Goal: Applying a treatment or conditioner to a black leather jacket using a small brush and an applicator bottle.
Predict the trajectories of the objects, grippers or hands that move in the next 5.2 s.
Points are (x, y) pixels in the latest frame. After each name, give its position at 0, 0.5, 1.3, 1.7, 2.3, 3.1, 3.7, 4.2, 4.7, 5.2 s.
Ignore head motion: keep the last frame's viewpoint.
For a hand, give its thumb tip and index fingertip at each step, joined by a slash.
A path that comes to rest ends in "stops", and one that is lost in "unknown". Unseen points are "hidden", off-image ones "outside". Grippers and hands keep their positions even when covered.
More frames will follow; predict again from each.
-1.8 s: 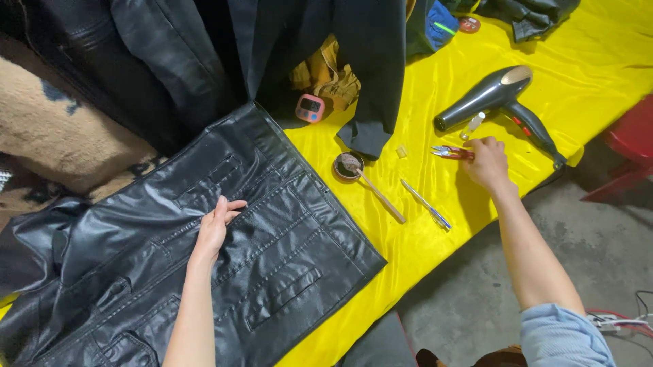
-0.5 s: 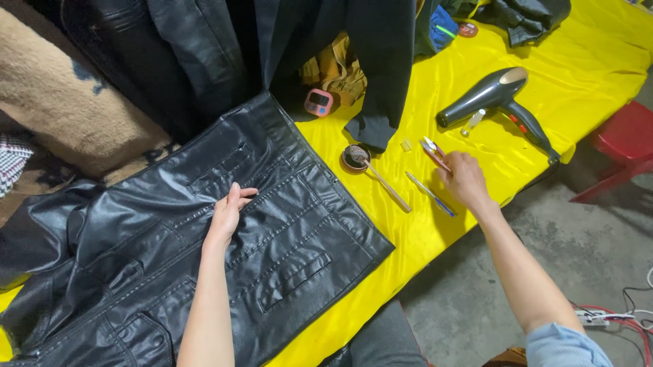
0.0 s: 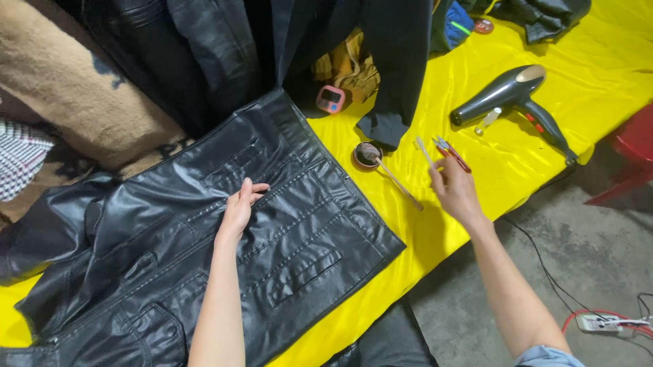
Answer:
white and blue pen: (430, 159) (283, 223) (406, 178) (405, 180) (405, 180) (416, 178) (433, 168) (437, 173) (437, 173) (451, 167)
right hand: (429, 171)/(430, 166) (286, 237)/(274, 219) (414, 165)/(414, 156) (451, 161)/(458, 157) (448, 157)/(457, 152) (419, 187)/(423, 183) (440, 178)/(442, 175) (450, 170)/(461, 163) (472, 165)/(480, 155) (453, 172)/(457, 171)

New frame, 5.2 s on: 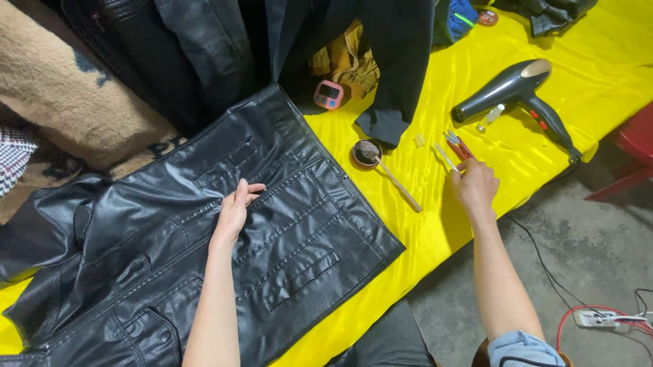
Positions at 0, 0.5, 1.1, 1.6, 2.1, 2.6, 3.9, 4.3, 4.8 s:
wooden-handled applicator brush: (391, 177) (391, 177) (392, 173) (390, 172) (397, 165) (403, 160) (396, 166) (394, 167) (390, 171)
right hand: (453, 170)/(458, 169) (430, 162)/(436, 158) (400, 185)/(402, 185) (399, 182)/(399, 181) (411, 174)/(411, 173) (418, 167)/(414, 164) (410, 175)/(408, 172) (410, 174)/(407, 172) (401, 178)/(399, 177)

